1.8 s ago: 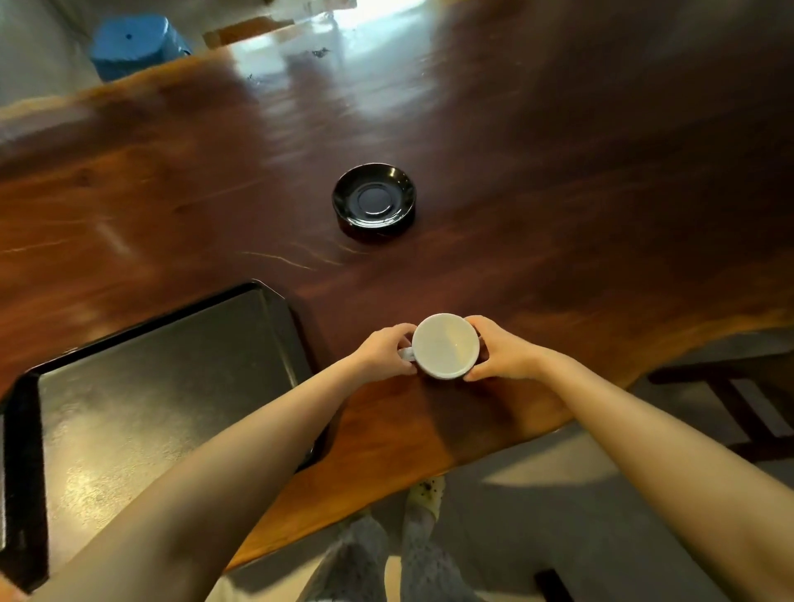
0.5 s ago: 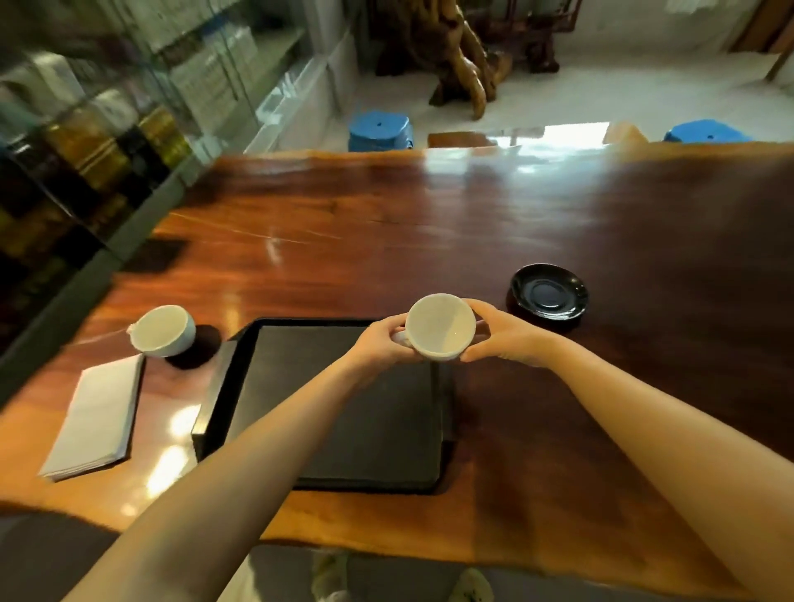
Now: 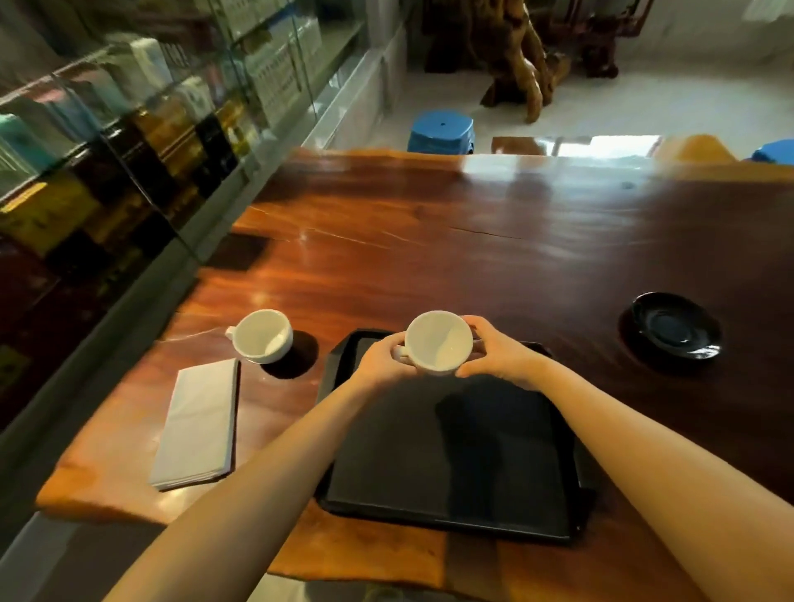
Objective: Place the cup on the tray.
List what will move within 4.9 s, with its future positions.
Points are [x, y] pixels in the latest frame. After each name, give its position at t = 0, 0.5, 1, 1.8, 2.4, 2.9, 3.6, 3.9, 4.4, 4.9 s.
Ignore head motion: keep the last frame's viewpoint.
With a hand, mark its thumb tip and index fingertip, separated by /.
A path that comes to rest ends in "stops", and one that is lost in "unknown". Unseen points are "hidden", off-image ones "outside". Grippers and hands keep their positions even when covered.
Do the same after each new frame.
small white cup: [438, 343] [391, 352] stops
large white cup: [263, 336] [263, 336] [263, 336] [263, 336] [263, 336] [263, 336] [267, 332] [292, 307] [411, 307] [502, 344]
left hand: [427, 374]/[419, 339] [379, 381]/[376, 352] [387, 380]/[378, 352] [346, 361]/[335, 359] [219, 378]/[217, 368] [207, 353]/[213, 351] [243, 349]/[269, 319] [273, 322]/[292, 291] [386, 335]/[404, 296] [489, 371]/[487, 337]
right hand: [453, 374]/[451, 325] [403, 380]/[399, 334] [407, 381]/[406, 336] [428, 346]/[426, 324] [308, 344]/[305, 324] [287, 352]/[297, 316] [276, 358]/[283, 317] [310, 338]/[315, 295] [424, 346]/[427, 287] [515, 385]/[520, 332]

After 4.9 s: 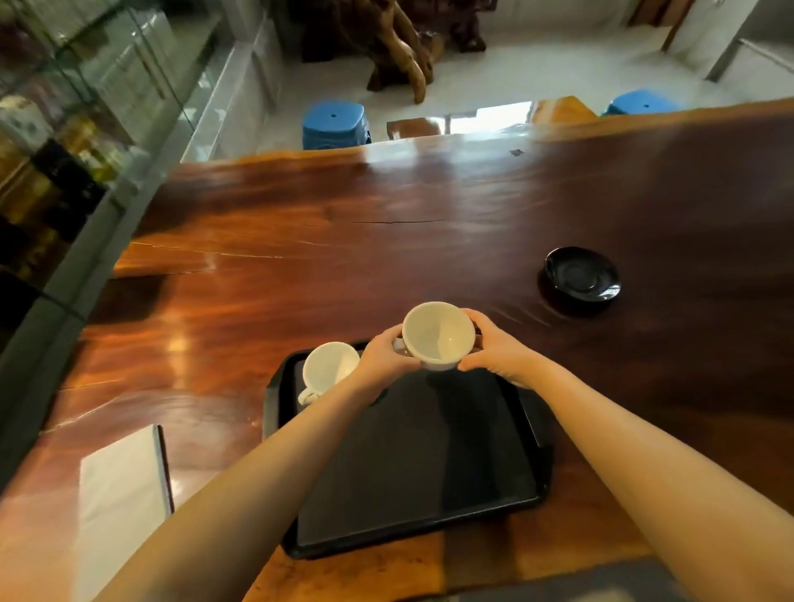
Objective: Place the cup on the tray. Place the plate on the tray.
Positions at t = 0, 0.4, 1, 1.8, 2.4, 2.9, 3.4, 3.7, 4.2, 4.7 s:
large white cup: [438, 335] [453, 350] stops
black saucer plate: [582, 276] [582, 276] [582, 276] [582, 276] [582, 276] [582, 276] [580, 277] [592, 271] [628, 228] [598, 238]
left hand: [432, 365]/[422, 330] [443, 377]/[434, 343] [431, 362]/[424, 334] [561, 291]/[549, 294] [580, 286]/[566, 299] [568, 261]/[551, 275] [551, 268]/[543, 271] [558, 273]/[560, 270] [586, 237]/[585, 229] [545, 257]/[528, 235]
right hand: [458, 370]/[452, 317] [474, 378]/[464, 329] [492, 371]/[483, 327] [647, 313]/[631, 300] [652, 295]/[639, 292] [629, 265]/[629, 272] [605, 267]/[597, 265] [617, 261]/[607, 263] [657, 218]/[645, 220] [627, 213]/[610, 212]

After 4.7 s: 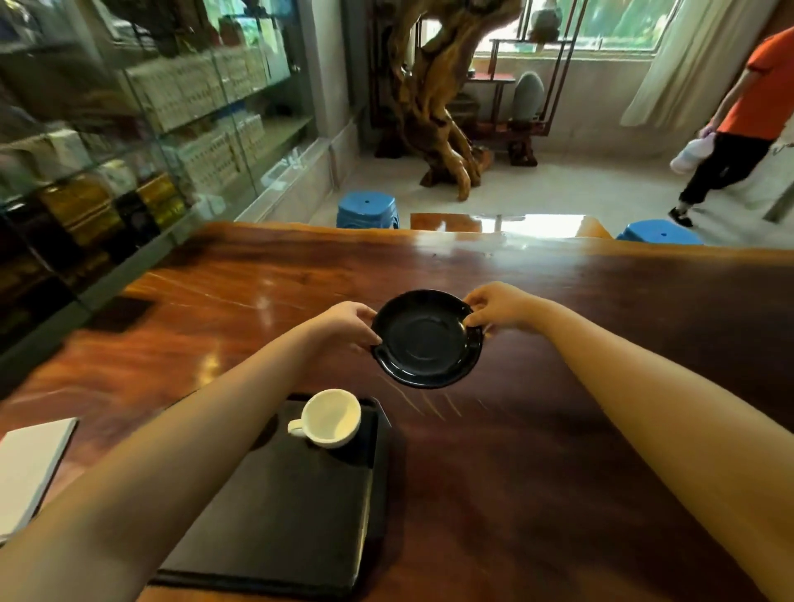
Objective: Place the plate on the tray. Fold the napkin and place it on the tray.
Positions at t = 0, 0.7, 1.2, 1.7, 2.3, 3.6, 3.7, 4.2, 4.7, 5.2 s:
black saucer plate: [427, 338] [228, 428] [184, 490] [196, 494] [201, 487] [170, 487] stops
white napkin: [30, 472] [30, 472] [30, 472] [30, 472] [30, 472] [30, 472] [30, 472] [23, 493] [6, 501] [15, 514]
left hand: [379, 344]/[383, 324] [165, 449]/[183, 425] [128, 494]/[151, 471] [138, 489]/[157, 481] [147, 469]/[154, 471] outside outside outside outside outside
right hand: [468, 322]/[461, 319] [270, 404]/[274, 399] [224, 473]/[226, 465] [242, 475]/[227, 472] [239, 469]/[245, 459] [12, 445]/[34, 442] [25, 465]/[45, 457] [39, 501]/[47, 498] outside [13, 462]/[31, 435]

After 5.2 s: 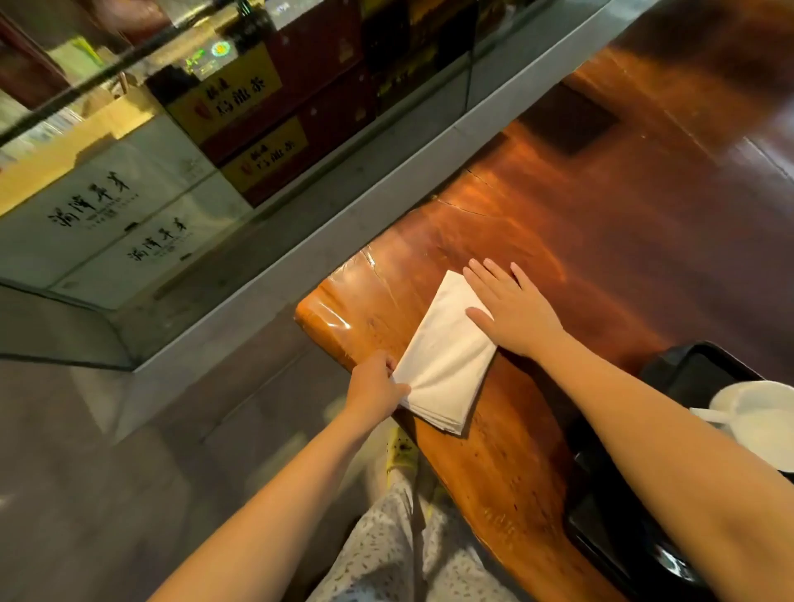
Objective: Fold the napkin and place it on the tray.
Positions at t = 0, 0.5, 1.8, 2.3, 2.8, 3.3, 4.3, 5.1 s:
white napkin: [447, 353] [452, 352] [480, 327] [478, 319] [479, 319] [484, 324] [481, 315] [480, 322]
left hand: [410, 381]/[399, 371] [410, 381]/[400, 370] [461, 302]/[462, 308] [459, 281]/[452, 288] [463, 301]/[464, 272] [472, 306]/[475, 272] [460, 351]/[475, 312] [463, 281]/[458, 286]
right hand: [470, 307]/[472, 269] [448, 351]/[453, 312] [508, 330]/[513, 316] [513, 296]/[526, 283] [501, 307]/[515, 293] [477, 314]/[491, 272] [504, 331]/[497, 321] [524, 285]/[519, 281]

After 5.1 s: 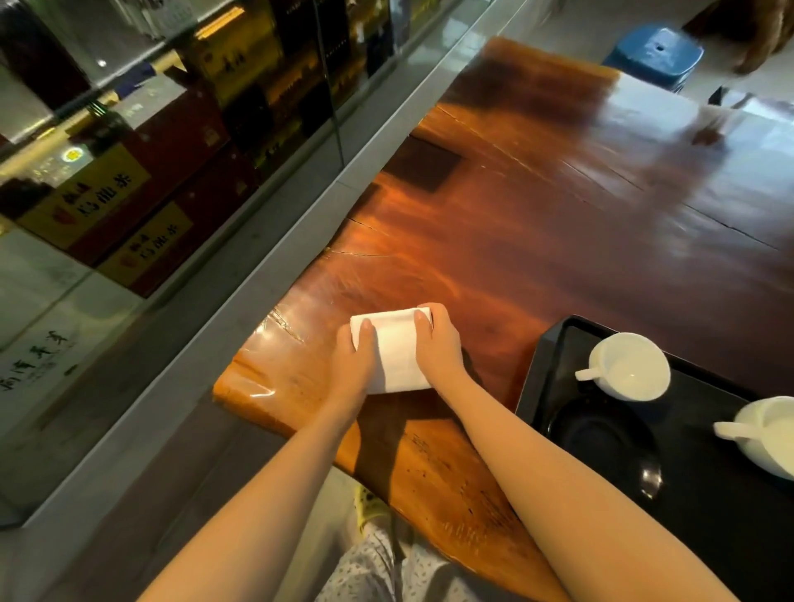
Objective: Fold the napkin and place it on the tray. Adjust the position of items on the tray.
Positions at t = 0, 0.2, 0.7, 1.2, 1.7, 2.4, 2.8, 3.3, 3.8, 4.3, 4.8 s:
large white cup: [768, 436] [768, 436] [768, 436] [768, 436] [768, 436] [768, 436] [768, 436] [768, 436] [768, 436] [771, 430] [786, 436]
white napkin: [395, 351] [398, 359] [424, 343] [579, 371] [751, 551] [756, 538] [752, 535] stops
left hand: [368, 319]/[367, 323] [368, 329]/[367, 333] [388, 308]/[390, 319] [548, 317]/[540, 329] [717, 483]/[694, 492] [725, 479]/[699, 479] [725, 516]/[702, 466] [720, 520]/[701, 474] [745, 453]/[739, 394] [713, 415]/[747, 396] [721, 523]/[708, 463]
right hand: [421, 309]/[418, 306] [425, 318]/[427, 322] [463, 308]/[468, 321] [629, 364]/[632, 348] outside/[784, 528] outside outside/[790, 533] [776, 547]/outside outside [770, 471]/outside [784, 534]/outside

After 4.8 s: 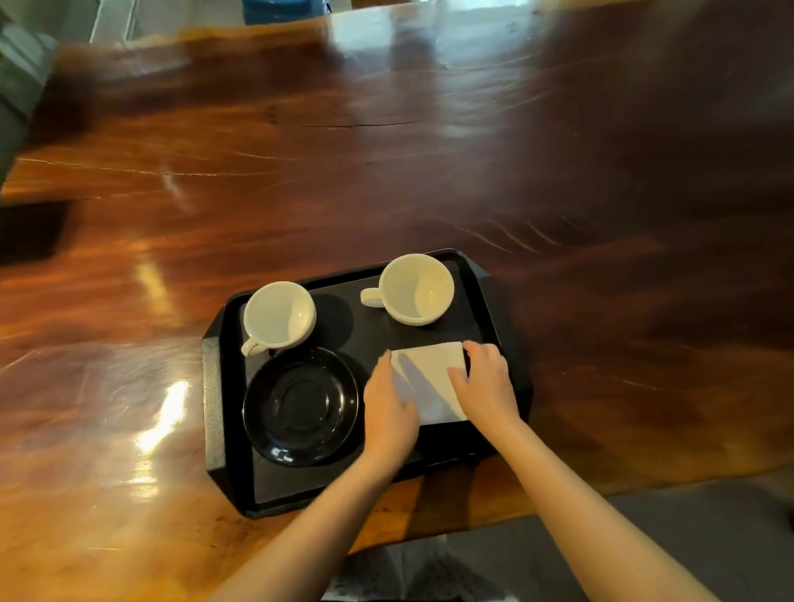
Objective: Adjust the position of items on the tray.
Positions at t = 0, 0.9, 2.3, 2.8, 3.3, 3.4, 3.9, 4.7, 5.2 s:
small white cup: [279, 315] [279, 315] [312, 313] stops
black saucer plate: [301, 406] [301, 406] [301, 406] [301, 406] [308, 413] [308, 413] [309, 414] [324, 421] [324, 418]
left hand: [406, 391]/[385, 348] [301, 382]/[256, 340] [277, 321]/[300, 289] [276, 331]/[282, 288] [266, 392]/[263, 359] [264, 390]/[264, 359] [256, 398]/[263, 366] [263, 421]/[270, 382] [270, 445]/[257, 402]
right hand: [454, 362]/[464, 336] [386, 376]/[387, 339] [309, 349]/[341, 311] [330, 350]/[349, 313] [381, 308]/[380, 293] [385, 308]/[383, 298] [352, 348]/[352, 320] [377, 393]/[377, 369] [420, 408]/[435, 352]

